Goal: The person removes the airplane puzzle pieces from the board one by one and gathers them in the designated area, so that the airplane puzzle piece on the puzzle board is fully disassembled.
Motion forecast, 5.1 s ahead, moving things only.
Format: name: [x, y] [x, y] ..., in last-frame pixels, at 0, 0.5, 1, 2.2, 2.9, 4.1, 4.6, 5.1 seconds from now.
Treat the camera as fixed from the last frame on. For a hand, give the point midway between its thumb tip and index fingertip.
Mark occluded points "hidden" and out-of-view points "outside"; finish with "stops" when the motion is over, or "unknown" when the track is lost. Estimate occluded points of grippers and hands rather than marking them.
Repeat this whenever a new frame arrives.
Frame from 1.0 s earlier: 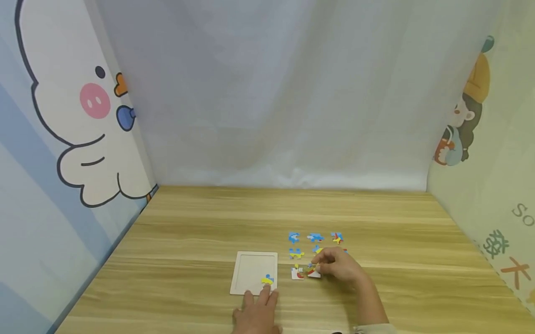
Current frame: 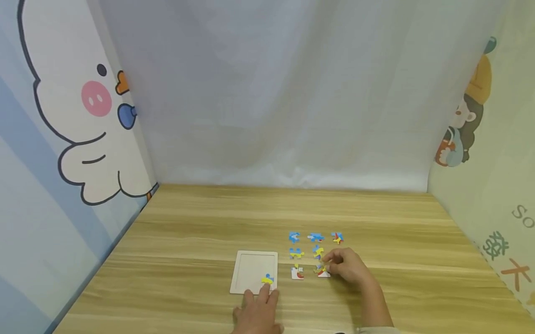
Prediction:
yellow, blue and white corner puzzle piece: [267, 280] [267, 280] [267, 280] [267, 281] [265, 281] [289, 277] [300, 274] [313, 272]
left hand: [277, 302] [278, 302] [260, 282] [249, 275] stops
right hand: [319, 260] [314, 256] [287, 261] [265, 276] [268, 271] [289, 264] [300, 263] [313, 261]

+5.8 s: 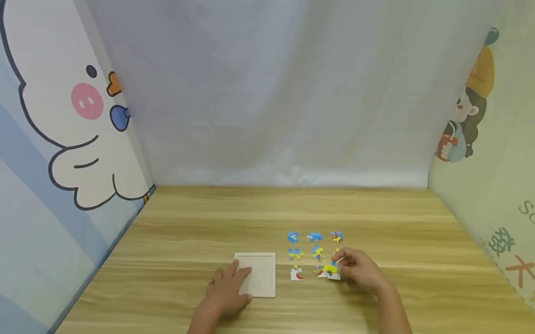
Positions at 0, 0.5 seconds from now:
yellow, blue and white corner puzzle piece: [332, 271] [346, 269]
right hand: [329, 260] [341, 260]

